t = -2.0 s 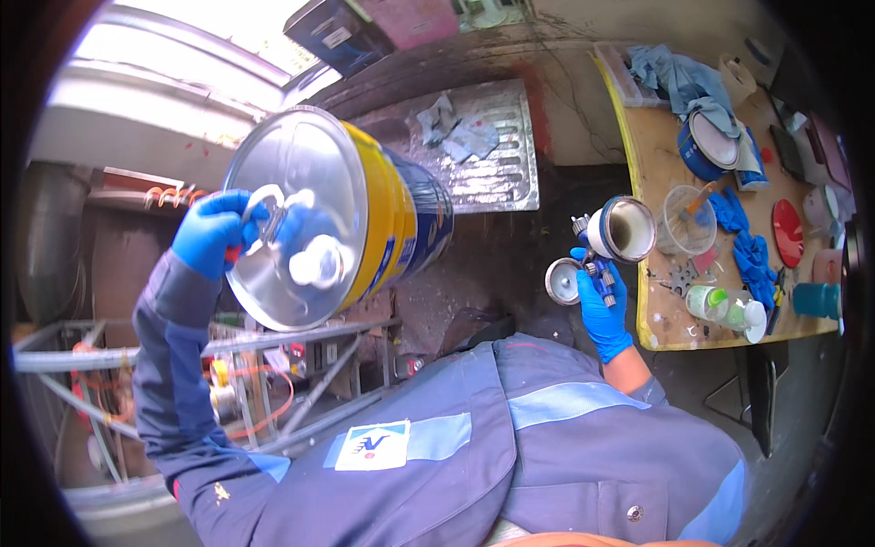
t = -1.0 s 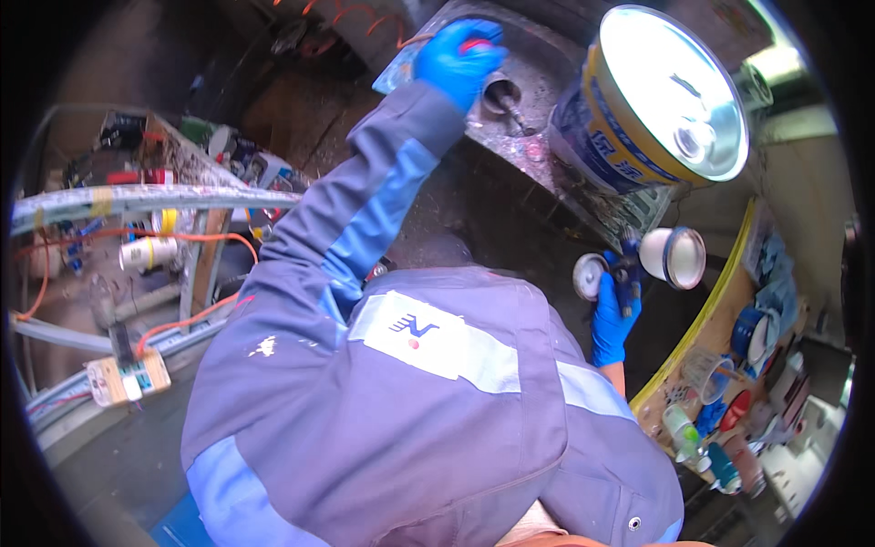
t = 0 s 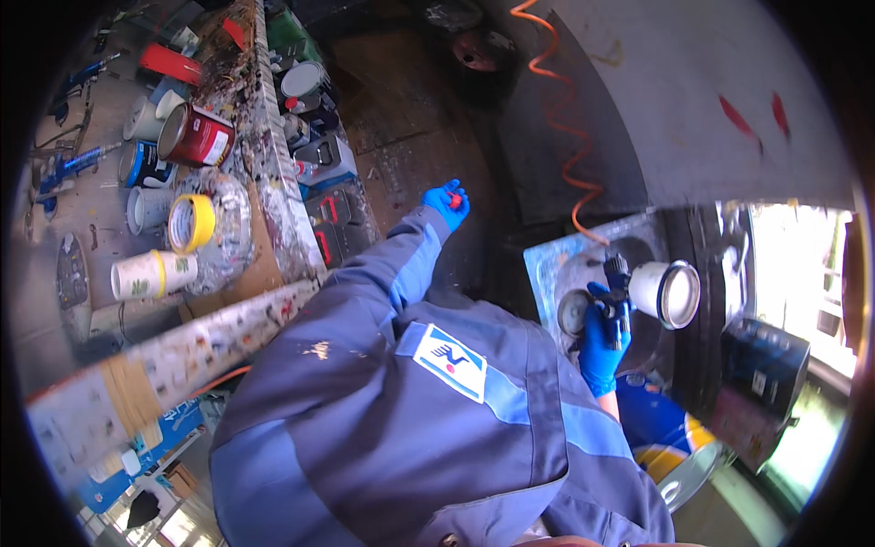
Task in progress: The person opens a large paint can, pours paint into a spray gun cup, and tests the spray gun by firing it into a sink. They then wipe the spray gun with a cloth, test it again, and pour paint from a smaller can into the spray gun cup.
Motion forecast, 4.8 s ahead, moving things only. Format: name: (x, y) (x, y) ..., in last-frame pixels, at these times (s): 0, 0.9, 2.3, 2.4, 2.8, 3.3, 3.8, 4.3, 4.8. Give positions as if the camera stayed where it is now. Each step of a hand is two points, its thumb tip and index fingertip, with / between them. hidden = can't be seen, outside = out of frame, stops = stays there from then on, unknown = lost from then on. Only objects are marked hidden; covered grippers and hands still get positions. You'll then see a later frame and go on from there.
blue spray gun with white cup: (640, 294) (641, 229) outside outside (525, 534) (504, 535) (509, 534) (522, 529) (528, 529)
round spray gun cup lid: (574, 312) (566, 226) (510, 518) (518, 518) (529, 508) (511, 507) (511, 505) (522, 497) (527, 499)
left hand: (448, 187)/(453, 181) (418, 170)/(418, 177) (642, 504)/(658, 489) (642, 499)/(658, 489) (652, 474)/(657, 470) (674, 457)/(671, 459) (650, 485)/(653, 492) (640, 498)/(652, 489) (646, 492)/(659, 502)
right hand: (594, 309)/(601, 286) (585, 230)/(587, 212) (508, 529)/(517, 529) (517, 529)/(527, 529) (525, 517)/(536, 518) (508, 515)/(517, 518) (508, 515)/(518, 517) (521, 508)/(530, 509) (525, 509)/(536, 509)

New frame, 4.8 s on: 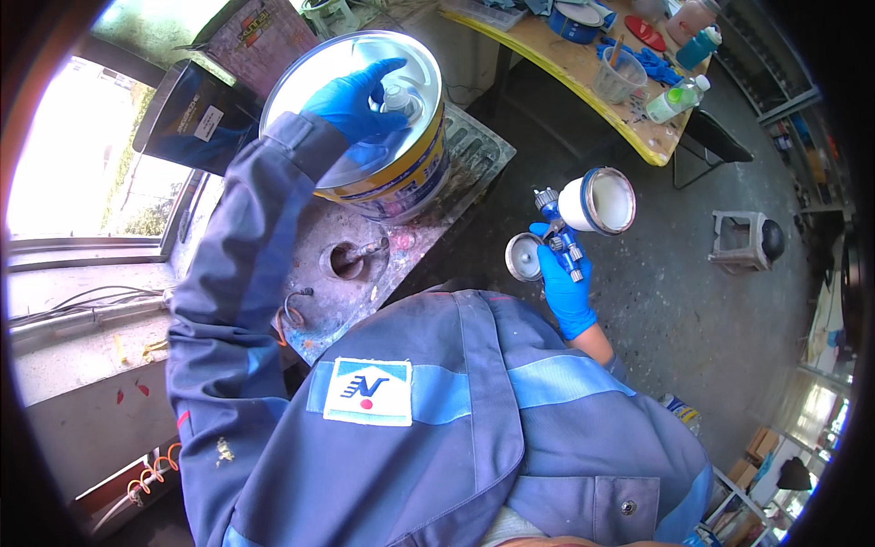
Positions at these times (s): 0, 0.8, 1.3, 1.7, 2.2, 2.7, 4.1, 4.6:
blue spray gun with white cup: (577, 216) (566, 219) (518, 211) (439, 228) (351, 265) (326, 276) (305, 234) (357, 236)
round spray gun cup lid: (525, 257) (526, 263) (496, 270) (446, 288) (277, 291) (261, 284) (248, 219) (335, 190)
left hand: (402, 117)/(407, 71) (402, 90)/(393, 89) (343, 131)/(314, 110) (427, 289)/(426, 269) (245, 293)/(264, 269) (282, 294)/(244, 260) (262, 221)/(251, 198) (349, 254)/(345, 247)
right hand: (542, 249)/(541, 227) (543, 257)/(546, 230) (510, 254)/(505, 226) (452, 271)/(439, 246) (371, 305)/(359, 275) (348, 296)/(332, 268) (335, 264)/(311, 244) (379, 290)/(368, 275)

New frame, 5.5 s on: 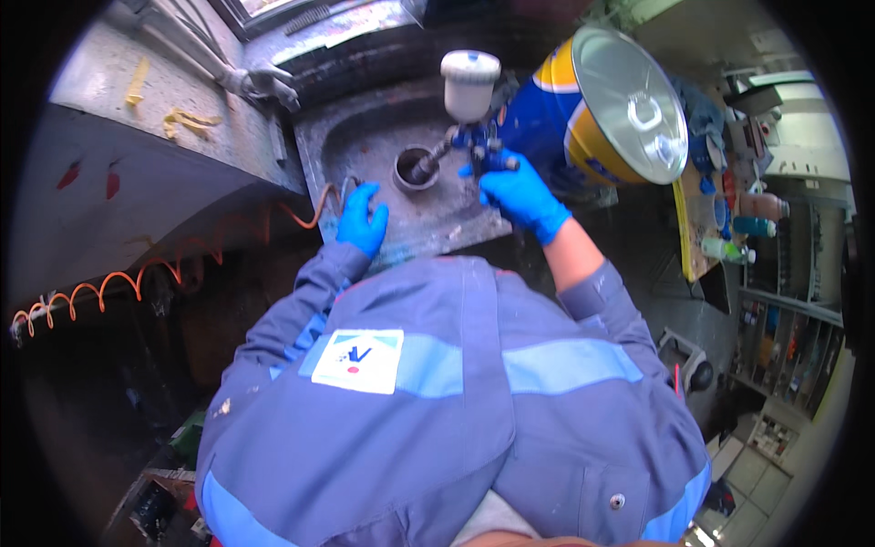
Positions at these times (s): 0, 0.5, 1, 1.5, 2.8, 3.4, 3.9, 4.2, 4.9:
blue spray gun with white cup: (473, 123) (483, 110) (453, 134) outside outside outside outside outside outside
round spray gun cup lid: (470, 63) (500, 51) (452, 87) hidden hidden hidden hidden hidden hidden
left hand: (382, 207)/(373, 184) (376, 226)/(380, 214) (365, 233)/(369, 224) (355, 230)/(360, 222) (329, 263)/(331, 255) (325, 260)/(328, 253) (326, 255)/(329, 247) (329, 254)/(332, 247) (332, 259)/(336, 253)
right hand: (483, 178)/(465, 164) (475, 171)/(461, 159) (450, 182)/(441, 172) outside outside outside outside outside outside

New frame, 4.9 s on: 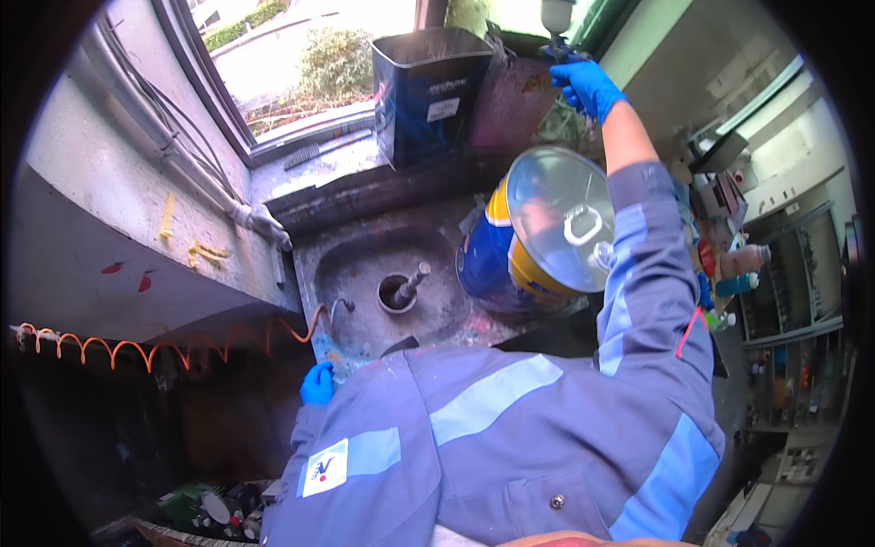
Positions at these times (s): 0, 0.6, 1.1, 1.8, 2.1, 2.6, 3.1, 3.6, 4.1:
blue spray gun with white cup: (561, 41) (567, 42) (558, 50) (659, 136) (683, 377) (627, 415) (652, 403) (726, 272) (598, 269)
round spray gun cup lid: hidden hidden hidden hidden hidden (644, 414) (665, 403) (765, 241) hidden
light blue wiping cloth: (667, 192) (667, 192) (667, 192) (667, 192) (667, 192) (667, 192) (682, 172) (701, 249) (506, 304)
left hand: (325, 370)/(329, 365) (328, 364)/(327, 356) (337, 316)/(338, 302) (339, 319)/(348, 308) (432, 350)/(443, 340) (661, 234)/(659, 229) (680, 165)/(676, 162) (693, 244)/(698, 235) (456, 343)/(501, 283)
right hand: (551, 66)/(553, 79) (548, 62)/(550, 74) (544, 58)/(548, 70) (643, 129)/(628, 115) (648, 377)/(652, 357) (611, 416)/(613, 407) (640, 404)/(639, 395) (706, 307)/(695, 299) (603, 310)/(593, 322)

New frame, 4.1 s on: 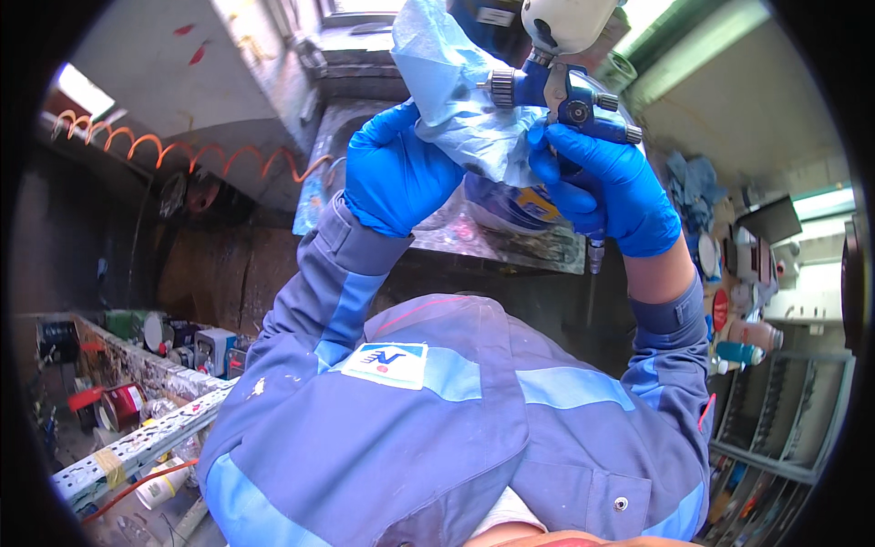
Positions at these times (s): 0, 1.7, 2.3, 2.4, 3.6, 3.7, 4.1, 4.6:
blue spray gun with white cup: (554, 79) (459, 79) (408, 84) (414, 84) (444, 78) (447, 76) (431, 90) (424, 92)
round spray gun cup lid: hidden hidden (397, 7) (412, 2) outside outside (452, 2) outside
light blue wiping cloth: (458, 96) (419, 26) (368, 117) (359, 114) (369, 108) (371, 108) (367, 86) (385, 77)
left hand: (395, 103)/(457, 73) (382, 30)/(403, 12) (342, 81)/(377, 73) (308, 77)/(353, 67) (346, 93)/(406, 71) (346, 97)/(402, 75) (360, 100)/(404, 77) (363, 89)/(412, 83)
right hand: (557, 130)/(547, 152) (440, 93)/(439, 95) (441, 132)/(397, 101) (444, 138)/(404, 112) (441, 126)/(434, 135) (444, 125)/(437, 137) (428, 136)/(422, 151) (423, 140)/(414, 154)

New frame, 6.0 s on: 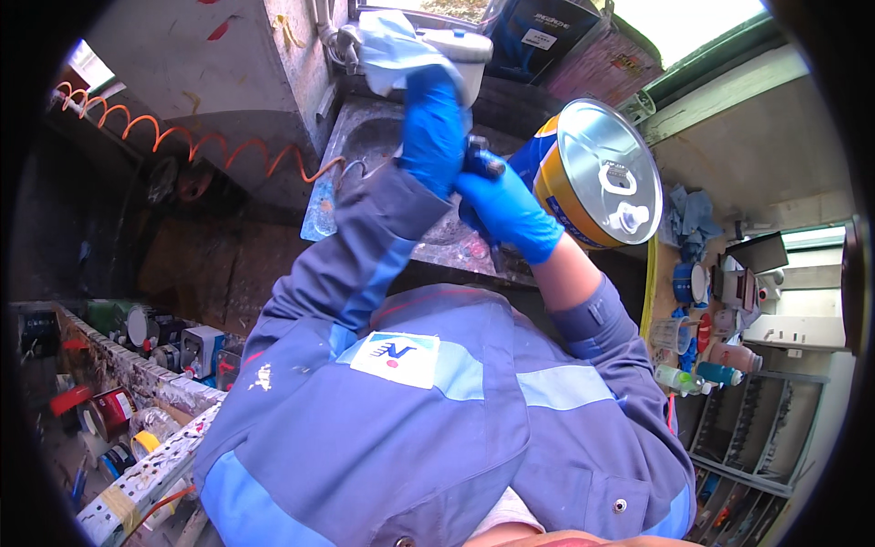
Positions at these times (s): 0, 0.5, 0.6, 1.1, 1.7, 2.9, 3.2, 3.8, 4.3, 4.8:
blue spray gun with white cup: (468, 116) (460, 143) (470, 131) (454, 110) (431, 163) (497, 69) (516, 113) (486, 87) (449, 113) (465, 83)
round spray gun cup lid: (454, 42) (462, 48) (474, 44) (414, 65) (415, 59) (463, 23) (544, 26) (473, 28) (419, 53) (441, 36)
light blue wiping cloth: (396, 48) (512, 91) (429, 24) (435, 38) (469, 30) (478, 99) (425, 97) (455, 78) (475, 104) (444, 115)
left hand: (436, 80)/(453, 76) (407, 44)/(482, 51) (425, 46)/(482, 57) (355, 46)/(421, 35) (363, 31)/(460, 31) (430, 52)/(478, 48) (367, 59)/(423, 45) (417, 35)/(473, 41) (414, 51)/(454, 41) (395, 65)/(438, 59)
right hand: (448, 175)/(450, 176) (489, 222)/(453, 209) (486, 203)/(457, 191) (478, 149)/(480, 144) (483, 240)/(432, 217) (507, 127)/(508, 112) (529, 186)/(492, 153) (479, 153)/(475, 143) (473, 162)/(473, 155) (477, 143)/(477, 140)

